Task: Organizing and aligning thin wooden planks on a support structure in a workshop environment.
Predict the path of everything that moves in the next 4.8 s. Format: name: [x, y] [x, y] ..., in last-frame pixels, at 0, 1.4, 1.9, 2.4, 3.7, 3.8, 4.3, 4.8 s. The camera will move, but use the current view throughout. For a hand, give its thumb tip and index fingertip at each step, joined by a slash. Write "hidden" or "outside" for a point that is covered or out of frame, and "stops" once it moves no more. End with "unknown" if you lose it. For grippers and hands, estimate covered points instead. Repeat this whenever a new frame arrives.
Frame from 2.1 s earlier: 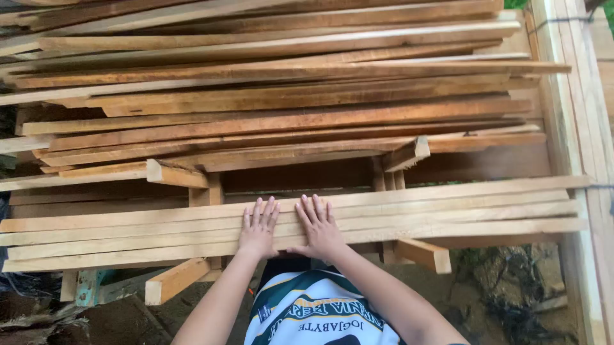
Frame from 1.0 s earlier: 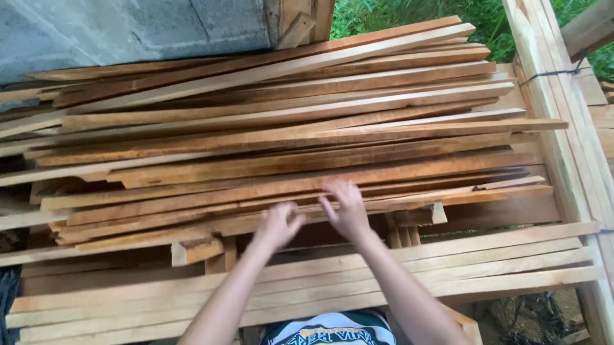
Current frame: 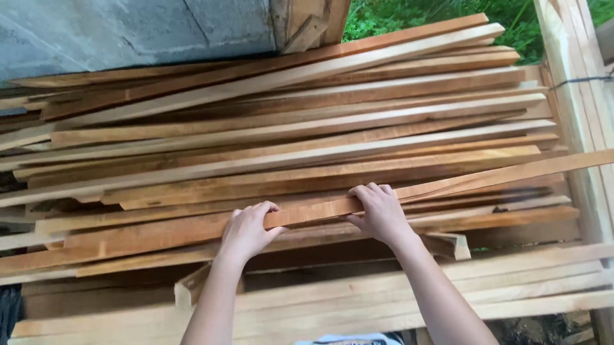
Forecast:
brown wooden plank: [312, 211] [333, 330] [333, 330] [333, 332] [335, 335] [335, 330] [331, 319] [325, 290]
left hand: [278, 231]/[275, 213] [303, 329]/[300, 314] [304, 333]/[304, 316] [303, 337]/[303, 320] [316, 340]/[315, 322] [312, 337]/[314, 319] [303, 320]/[302, 303] [299, 302]/[296, 285]
right hand: [352, 221]/[351, 197] [358, 325]/[360, 311] [360, 329]/[356, 311] [356, 333]/[353, 316] [357, 338]/[356, 319] [356, 335]/[357, 316] [361, 318]/[358, 303] [357, 295]/[357, 278]

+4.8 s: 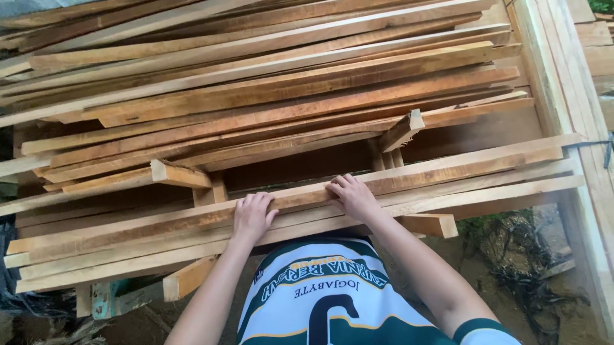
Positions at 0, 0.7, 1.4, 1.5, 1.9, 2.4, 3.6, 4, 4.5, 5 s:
brown wooden plank: [299, 198] [301, 192] [299, 188] [299, 186] [294, 178] stops
long pale wooden plank: [259, 69] [259, 69] [259, 69] [259, 69] [259, 69] [269, 66] [301, 181] [298, 217] [299, 232] [300, 234]
left hand: [276, 213]/[273, 199] [276, 206]/[274, 192] [275, 201]/[273, 190] [275, 199]/[274, 187] [279, 182]/[273, 173] [249, 78]/[234, 67] [280, 193]/[277, 180] [290, 226]/[285, 213] [295, 242]/[287, 228] [299, 246]/[294, 230]
right hand: [330, 204]/[329, 188] [330, 197]/[329, 182] [329, 192]/[330, 183] [328, 190]/[328, 178] [315, 178]/[319, 168] [302, 70]/[316, 51] [315, 201]/[323, 181] [319, 225]/[320, 208] [323, 236]/[322, 221] [323, 241]/[325, 225]

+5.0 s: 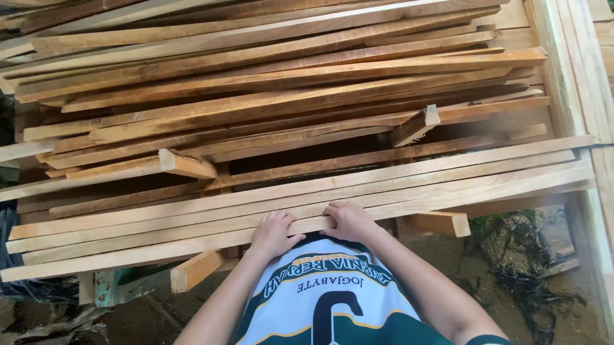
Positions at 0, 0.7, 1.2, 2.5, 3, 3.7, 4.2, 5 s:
long pale wooden plank: [302, 225] [304, 226] [303, 226] [292, 218] [299, 199] stops
pale wooden plank with a knot: [125, 14] [125, 14] [125, 14] [125, 14] [125, 14] outside outside [264, 109]
reddish-brown wooden plank: [77, 14] [77, 14] [77, 14] [77, 14] [77, 14] outside outside [268, 43]
pale tapered wooden plank: [264, 32] [264, 32] [264, 32] [264, 32] [264, 32] [264, 32] [264, 32] [261, 44]
left hand: [300, 237]/[295, 222] [301, 237]/[295, 224] [300, 236]/[297, 220] [304, 224]/[295, 224] [246, 35]/[236, 17] outside [198, 5]/outside [222, 55]/[206, 44]
right hand: [325, 233]/[327, 217] [324, 239]/[325, 219] [325, 234]/[323, 216] [307, 188]/[321, 179] [296, 32]/[304, 6] outside outside [312, 43]/[316, 29]

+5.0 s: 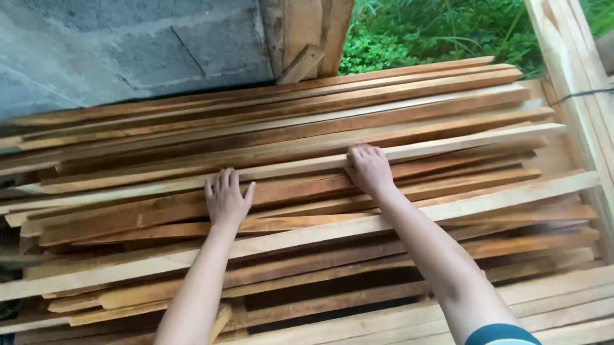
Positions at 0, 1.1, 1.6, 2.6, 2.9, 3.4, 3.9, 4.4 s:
pale wooden plank with a knot: [297, 238] [308, 267] [322, 258] stops
pale tapered wooden plank: [293, 168] [313, 231] [309, 216] [342, 339] [340, 335] [340, 338] [343, 342] [344, 342]
left hand: [253, 185]/[237, 173] [278, 259]/[267, 230] [258, 237]/[258, 213] outside/[315, 336] outside/[317, 334] outside/[315, 333] outside/[313, 339] outside/[317, 340]
right hand: [347, 167]/[351, 155] [377, 257]/[374, 224] [379, 227]/[377, 212] outside/[393, 324] [378, 337]/[383, 319] [374, 341]/[385, 323] outside/[389, 331] outside/[378, 328]

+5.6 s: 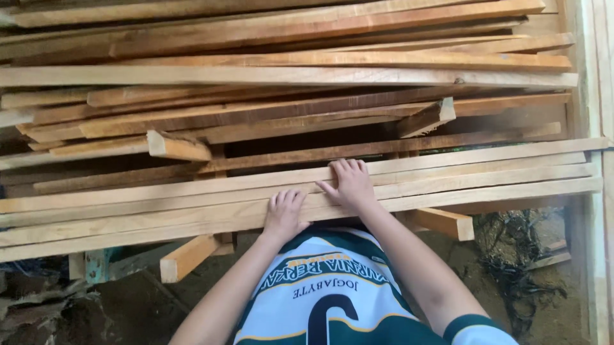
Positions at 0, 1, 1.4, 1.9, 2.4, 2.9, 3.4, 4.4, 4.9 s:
brown wooden plank: [299, 155] [302, 161] [301, 178] [304, 192] [304, 191] [303, 186] [302, 188] [296, 193] [294, 190]
left hand: [306, 226]/[304, 196] [276, 174]/[266, 166] [272, 193]/[265, 176] [293, 208]/[280, 174] [294, 209]/[281, 178] [294, 209]/[280, 181] [296, 209]/[281, 180] [304, 231]/[291, 188] [303, 228]/[288, 186]
right hand: [319, 185]/[330, 166] [328, 166]/[339, 153] [331, 185]/[339, 170] [326, 198]/[332, 180] [324, 200]/[331, 184] [316, 192]/[321, 178] [318, 193]/[320, 182] [303, 179]/[322, 180] [305, 173]/[318, 171]

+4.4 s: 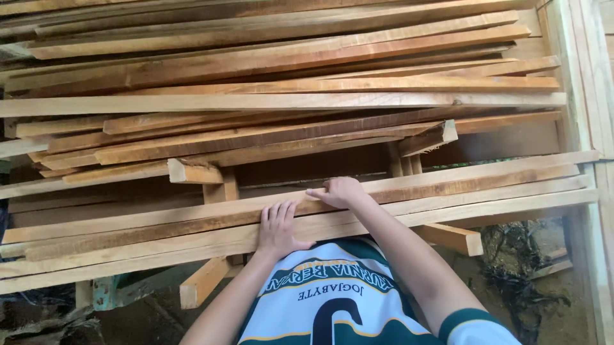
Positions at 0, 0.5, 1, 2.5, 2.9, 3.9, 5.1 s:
pale wooden plank with a knot: [283, 101] [283, 101] [282, 106] [306, 183] [303, 190] [302, 194] [301, 195]
left hand: [310, 244]/[297, 202] [310, 240]/[295, 200] [298, 196]/[293, 198] [294, 189]/[284, 178] [294, 205]/[284, 186] [291, 210]/[278, 196] [291, 210]/[280, 193]
right hand: [309, 194]/[326, 193] [310, 188]/[322, 185] [310, 119]/[310, 89] [339, 189]/[341, 178] [324, 197]/[328, 181] [322, 200]/[328, 185] [313, 196]/[324, 186]

